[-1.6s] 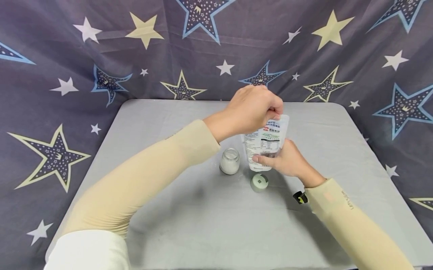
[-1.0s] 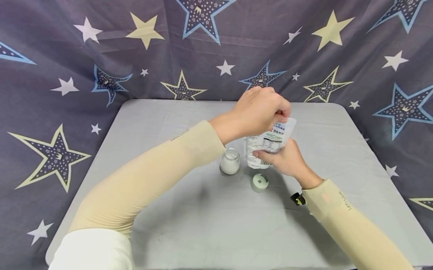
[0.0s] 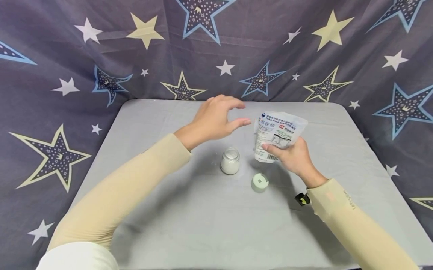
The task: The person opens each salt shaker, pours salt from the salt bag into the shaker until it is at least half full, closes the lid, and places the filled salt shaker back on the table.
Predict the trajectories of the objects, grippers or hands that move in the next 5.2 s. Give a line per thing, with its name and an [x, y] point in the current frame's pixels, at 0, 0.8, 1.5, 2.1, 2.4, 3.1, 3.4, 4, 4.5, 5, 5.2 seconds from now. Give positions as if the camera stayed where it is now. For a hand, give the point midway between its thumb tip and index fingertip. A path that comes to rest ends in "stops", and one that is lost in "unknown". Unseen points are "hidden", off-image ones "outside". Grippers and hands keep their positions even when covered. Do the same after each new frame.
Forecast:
white printed salt bag: [277, 136] [292, 131] [305, 128] [310, 127] [311, 127] stops
left hand: [242, 114] [210, 131] [195, 140] [192, 142] [192, 143] [192, 145] [192, 145] [193, 146] [193, 146] [197, 149] [198, 150]
right hand: [261, 140] [275, 135] [290, 132] [296, 128] [297, 129] [297, 132] [297, 133] [304, 136] [311, 139] [300, 144] [290, 146]

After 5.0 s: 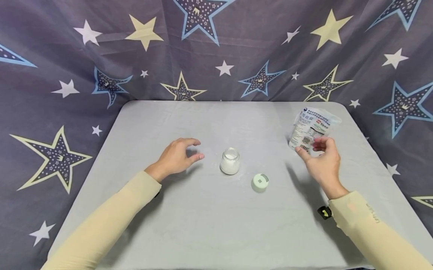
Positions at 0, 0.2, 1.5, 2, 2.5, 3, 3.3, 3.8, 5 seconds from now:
pale green shaker lid: [260, 182] [260, 182] [260, 182] [260, 182] [260, 182] [260, 182] [260, 182] [260, 181] [244, 153]
left hand: [197, 149] [198, 151] [210, 156] [216, 158] [222, 160] [225, 162] stops
right hand: [299, 144] [290, 146] [261, 169] [258, 176] [255, 179] [253, 181] [252, 182] [252, 182] [237, 154]

